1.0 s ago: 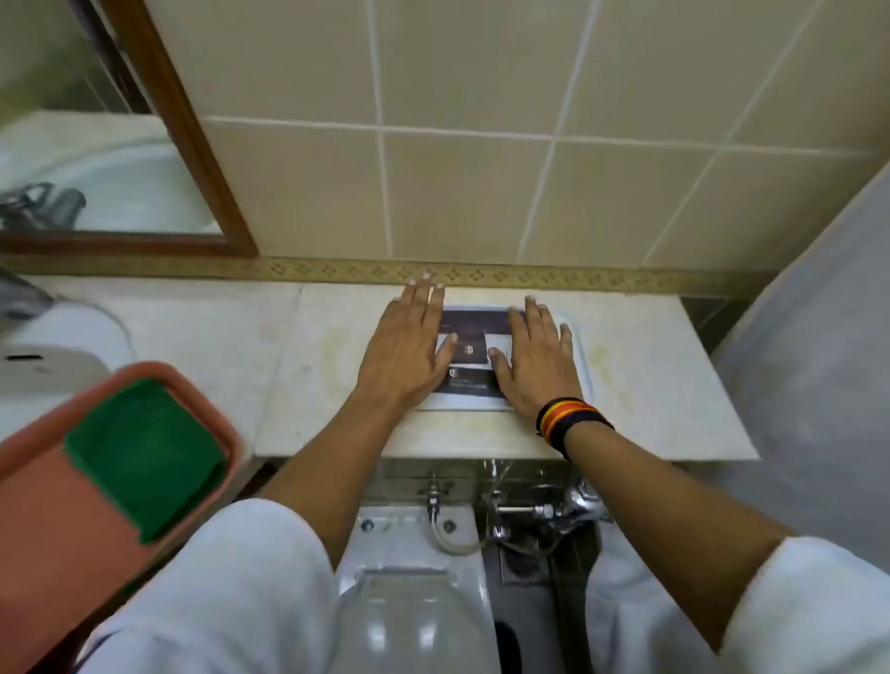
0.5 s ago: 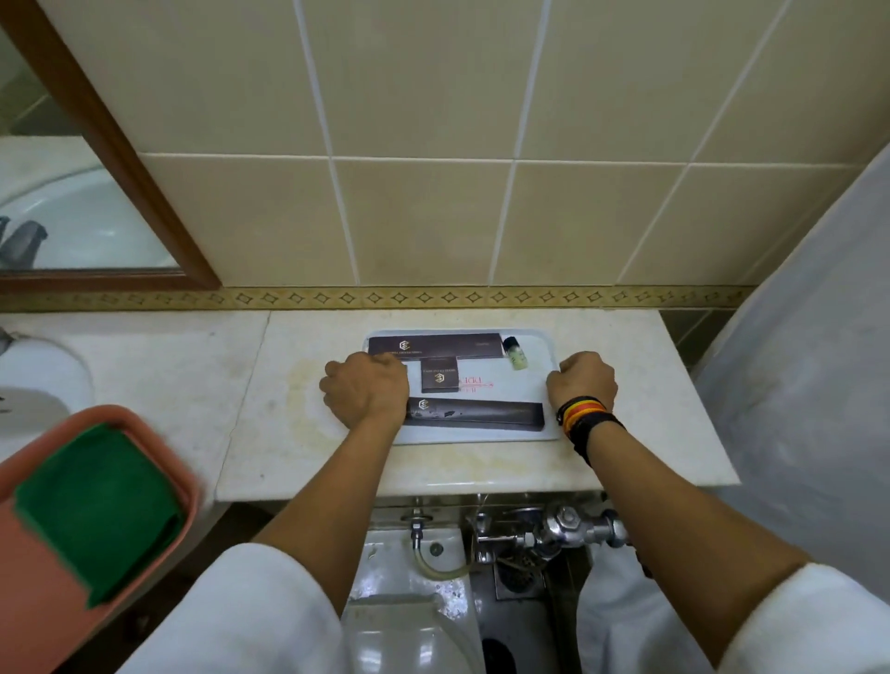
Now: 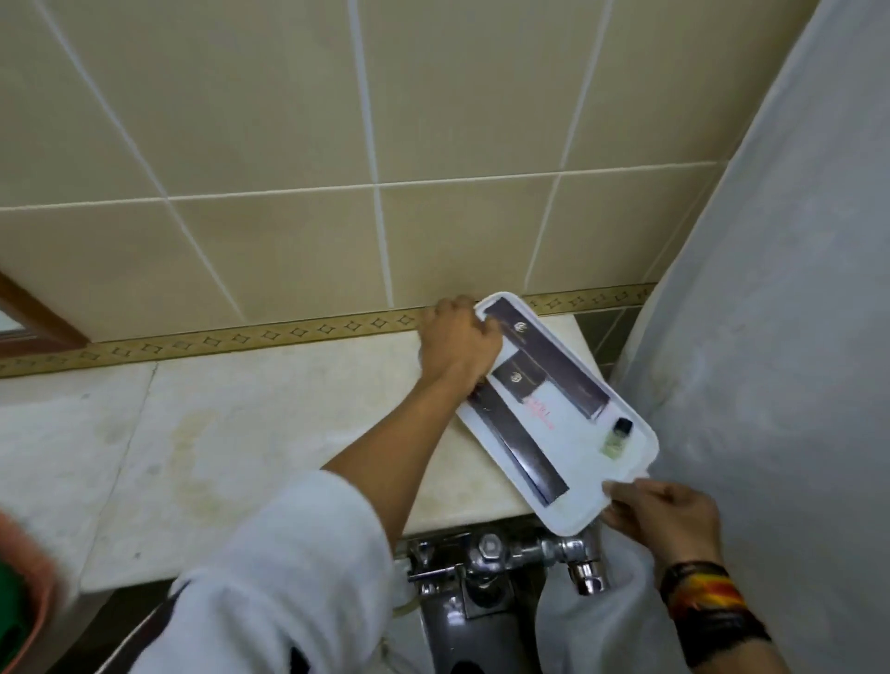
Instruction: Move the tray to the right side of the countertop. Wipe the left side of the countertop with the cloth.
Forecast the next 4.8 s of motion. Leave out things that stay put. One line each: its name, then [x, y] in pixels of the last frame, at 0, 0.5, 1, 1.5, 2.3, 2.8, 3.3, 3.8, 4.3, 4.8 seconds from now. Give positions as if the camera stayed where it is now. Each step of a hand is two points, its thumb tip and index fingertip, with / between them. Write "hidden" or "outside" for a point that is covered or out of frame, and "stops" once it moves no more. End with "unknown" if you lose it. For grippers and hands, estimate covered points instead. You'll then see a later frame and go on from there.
white tray with toiletries: [549, 413] [586, 411] [580, 402] stops
folded green cloth: [8, 611] [8, 611] [8, 611] [8, 611] outside [225, 504] [463, 484] [424, 382] [370, 426] [66, 444]
left hand: [482, 318]/[469, 315] [544, 327]/[538, 305] [377, 344]/[369, 281] outside outside [190, 479]/[213, 455] [317, 458]/[306, 418] [313, 460]/[313, 422] [402, 405]/[381, 369] [89, 423]/[53, 408]
right hand: [602, 494]/[618, 495] [611, 496]/[619, 501] [447, 381]/[479, 316] outside outside [206, 538]/[246, 474] [436, 508]/[472, 464] [398, 373]/[421, 345] [442, 391]/[454, 373] [433, 391]/[443, 378]

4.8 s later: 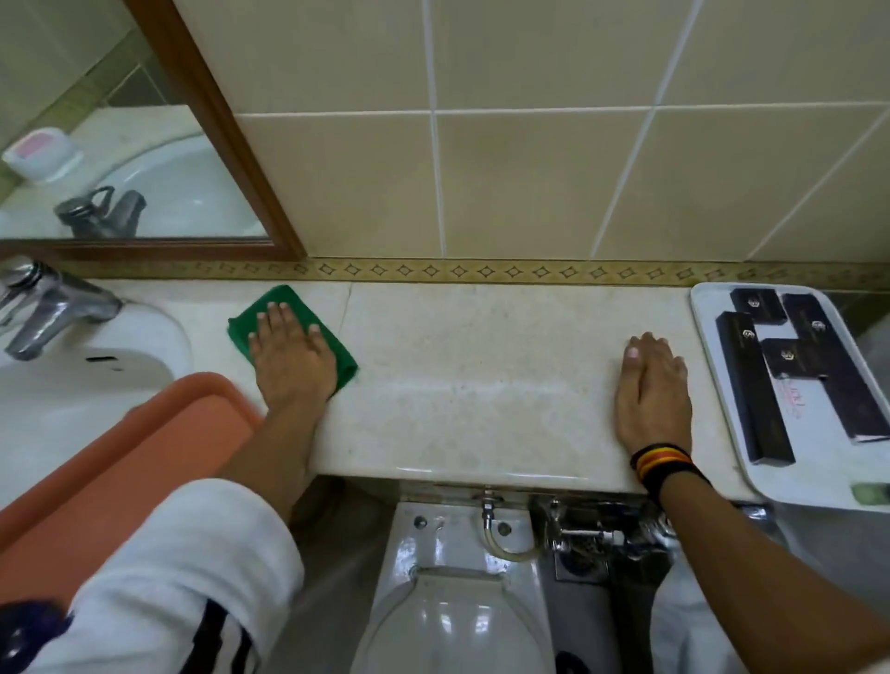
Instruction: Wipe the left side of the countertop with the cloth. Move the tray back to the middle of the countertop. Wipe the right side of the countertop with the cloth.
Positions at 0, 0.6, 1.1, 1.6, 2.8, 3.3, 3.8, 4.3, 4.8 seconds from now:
white tray with toiletries: [804, 392] [804, 392] [801, 411] [569, 350] [498, 342] stops
folded green cloth: [292, 345] [324, 329] [337, 335] [337, 335] [305, 328] [601, 450] [684, 439] [755, 326] [697, 455]
left hand: [307, 330]/[276, 311] [347, 317]/[320, 293] [561, 331]/[554, 321] [459, 332]/[450, 361] [279, 303]/[281, 300] [562, 413]/[550, 403] [525, 474]/[549, 429] [527, 467]/[553, 421] [669, 448]/[604, 428]
right hand: [637, 351]/[635, 341] [741, 517]/[737, 508] [863, 516]/[874, 513] [681, 380]/[684, 373] [320, 339]/[342, 310] [641, 434]/[651, 415] [647, 414]/[703, 398] [713, 314]/[761, 303] [749, 445]/[789, 430]

